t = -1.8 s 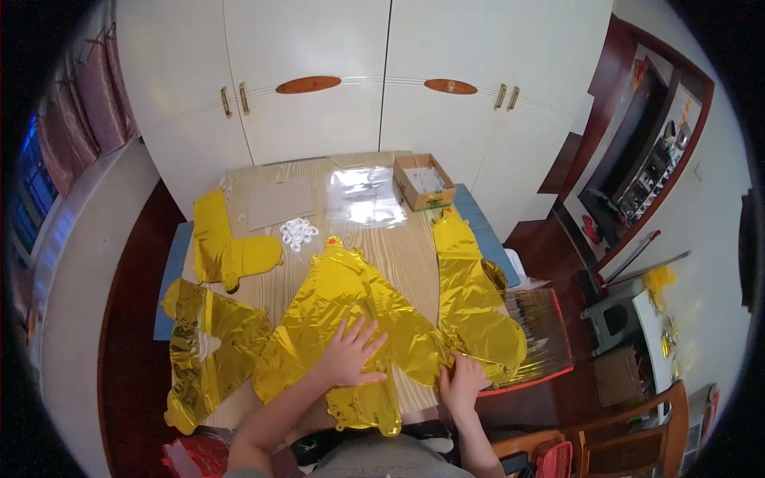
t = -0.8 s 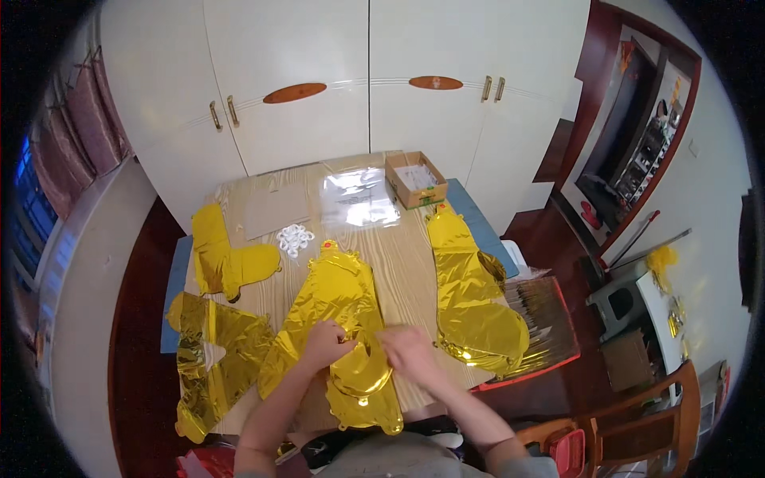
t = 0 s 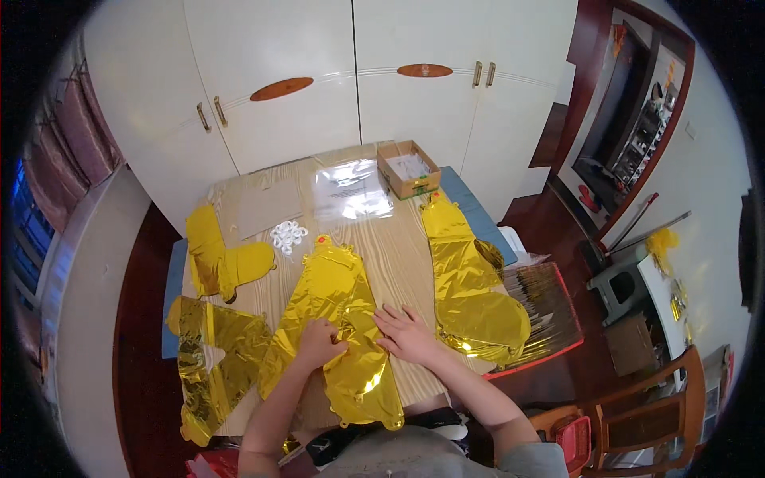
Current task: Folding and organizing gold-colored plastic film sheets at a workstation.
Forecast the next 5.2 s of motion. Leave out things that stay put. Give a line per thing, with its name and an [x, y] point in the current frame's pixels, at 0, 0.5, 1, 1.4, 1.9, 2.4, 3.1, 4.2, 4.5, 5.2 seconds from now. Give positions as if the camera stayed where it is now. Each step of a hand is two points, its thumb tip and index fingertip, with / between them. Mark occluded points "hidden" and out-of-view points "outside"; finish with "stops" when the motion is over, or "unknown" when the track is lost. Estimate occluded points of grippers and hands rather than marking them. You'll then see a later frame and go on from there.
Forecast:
left hand: [345, 346]/[333, 342] [346, 348]/[331, 343] [347, 342]/[333, 340] [337, 324]/[328, 312] [327, 302]/[314, 283] [322, 307]/[309, 291] [344, 325]/[334, 319] [338, 332]/[330, 332] [337, 333]/[329, 332] [366, 336]/[369, 314]
right hand: [380, 341]/[376, 318] [379, 343]/[376, 316] [375, 356]/[374, 324] [376, 356]/[374, 323] [359, 273]/[360, 259] [354, 267]/[355, 257] [382, 331]/[378, 306] [386, 365]/[382, 336] [385, 363]/[377, 342] [384, 364]/[379, 345]

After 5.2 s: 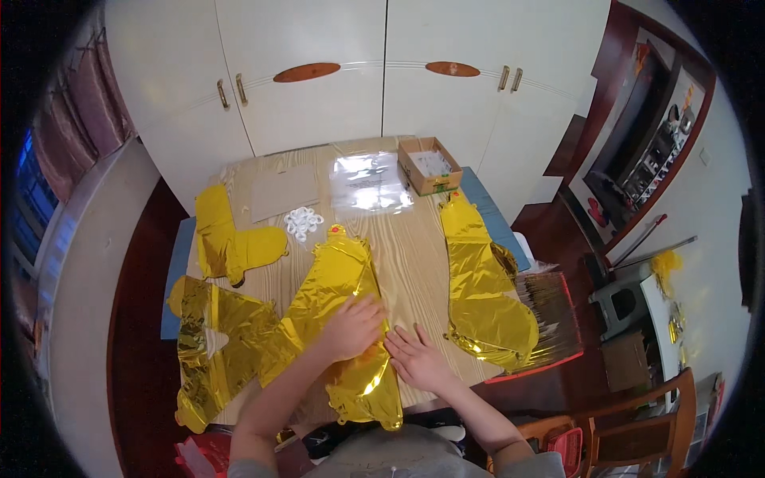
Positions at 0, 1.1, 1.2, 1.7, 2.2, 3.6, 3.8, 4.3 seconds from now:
gold foil balloon with red valves: [345, 313] [347, 317] [347, 317] [346, 316] [347, 315] [348, 325] [352, 325] [359, 324]
left hand: [376, 331]/[381, 309] [380, 297]/[374, 249] [383, 296]/[375, 252] [385, 333]/[383, 298] [385, 332]/[383, 298] [341, 390]/[321, 356] [338, 363]/[320, 328] [353, 355]/[339, 320]
right hand: [392, 361]/[389, 341] [393, 359]/[388, 337] [396, 356]/[389, 333] [404, 360]/[393, 337] [410, 369]/[399, 356] [369, 327]/[366, 292] [374, 318]/[379, 282] [372, 318]/[385, 277]

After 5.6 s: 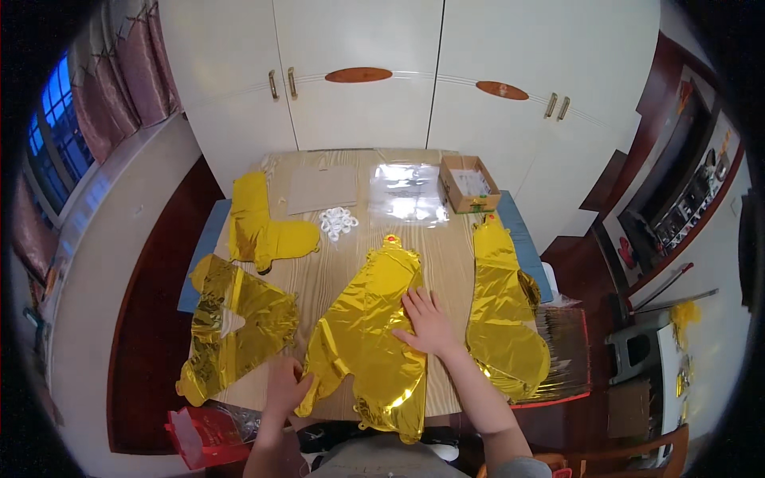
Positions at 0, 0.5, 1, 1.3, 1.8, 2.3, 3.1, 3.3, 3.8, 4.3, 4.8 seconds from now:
gold foil balloon with red valves: [375, 327] [377, 329] [377, 331] [378, 331] [383, 332] [392, 334] stops
left hand: [314, 382]/[300, 365] [374, 386]/[360, 364] [361, 407]/[343, 367] [338, 390]/[335, 375] [368, 391]/[363, 386] [390, 407]/[392, 397] [375, 331]/[368, 297] [374, 330]/[370, 294] [371, 324]/[365, 277] [367, 324]/[366, 271] unknown
right hand: [394, 331]/[408, 294] [396, 329]/[406, 294] [395, 333]/[404, 299] [394, 334]/[404, 298] [394, 335]/[404, 298] [398, 335]/[394, 315] [393, 356]/[386, 340] [394, 357]/[387, 342] unknown

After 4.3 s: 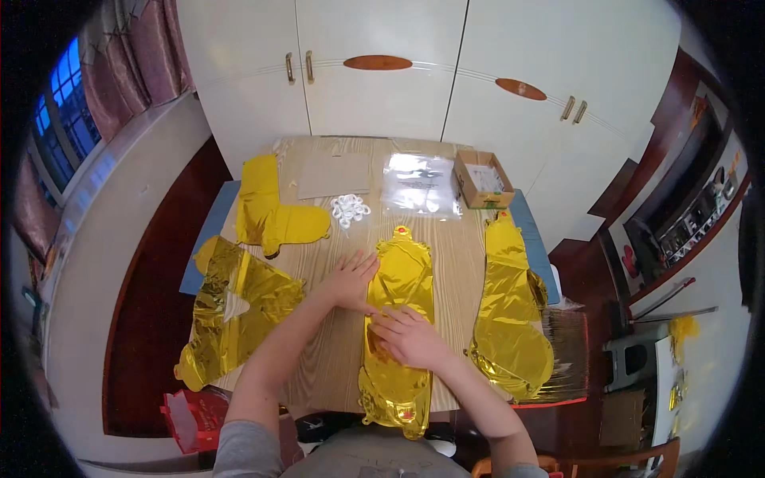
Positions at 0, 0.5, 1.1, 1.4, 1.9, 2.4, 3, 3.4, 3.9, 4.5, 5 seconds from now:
right hand: [384, 346]/[374, 328] [379, 367]/[363, 352] [379, 381]/[362, 371] [384, 385]/[365, 378] [409, 300]/[413, 273] [412, 295]/[416, 273] [406, 298]/[417, 261] [413, 286]/[424, 254] [410, 291]/[424, 259] stops

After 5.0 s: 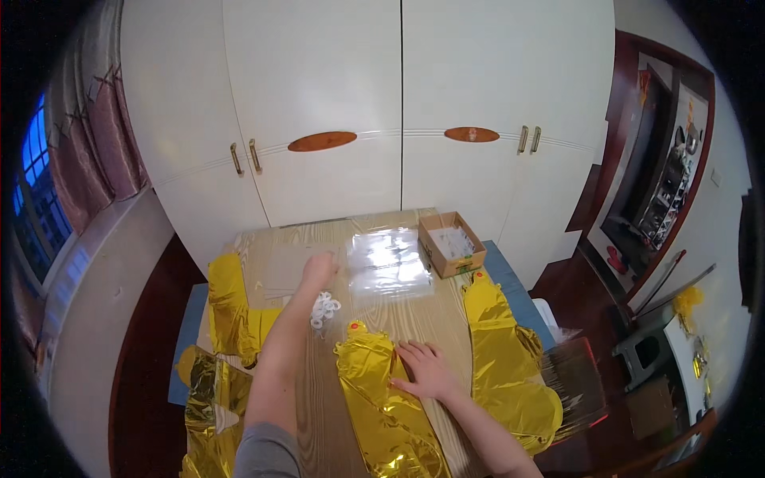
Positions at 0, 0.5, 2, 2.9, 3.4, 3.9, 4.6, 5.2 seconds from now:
gold foil balloon with red valves: [384, 407] [383, 407] [398, 444] stops
gray cardboard backing card: [299, 266] [297, 269] [370, 386] [381, 403] stops
left hand: [333, 265]/[329, 262] [329, 285]/[326, 281] [410, 437]/[408, 421] [375, 421]/[381, 403] [377, 426]/[384, 407] [379, 432]/[387, 414] stops
right hand: [394, 379]/[401, 347] [393, 380]/[400, 349] [417, 383]/[415, 362] [422, 393]/[419, 379] [406, 413]/[405, 390] [408, 414]/[403, 395] outside/[434, 468] outside/[434, 476]

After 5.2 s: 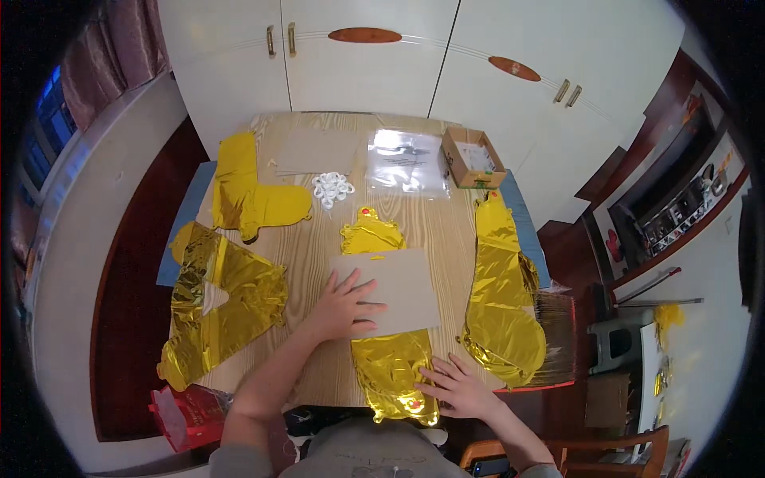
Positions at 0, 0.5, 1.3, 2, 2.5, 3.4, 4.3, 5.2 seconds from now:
gold foil balloon with red valves: [390, 342] [389, 341] [386, 284] [377, 316] [371, 327] [371, 351] stops
gray cardboard backing card: [384, 294] [383, 293] [382, 290] [379, 324] [373, 337] [375, 359] stops
left hand: [372, 330]/[382, 309] [372, 328]/[381, 308] [351, 322]/[363, 298] [346, 350]/[360, 333] [335, 364]/[344, 346] [395, 437]/[402, 409] [395, 433]/[398, 400] [398, 433]/[404, 394]
right hand: [440, 411]/[416, 387] [441, 410]/[416, 386] [415, 275]/[414, 271] [403, 310]/[409, 305] [397, 319]/[402, 306] [399, 344]/[405, 327] [401, 408]/[410, 347] [406, 384]/[410, 334]

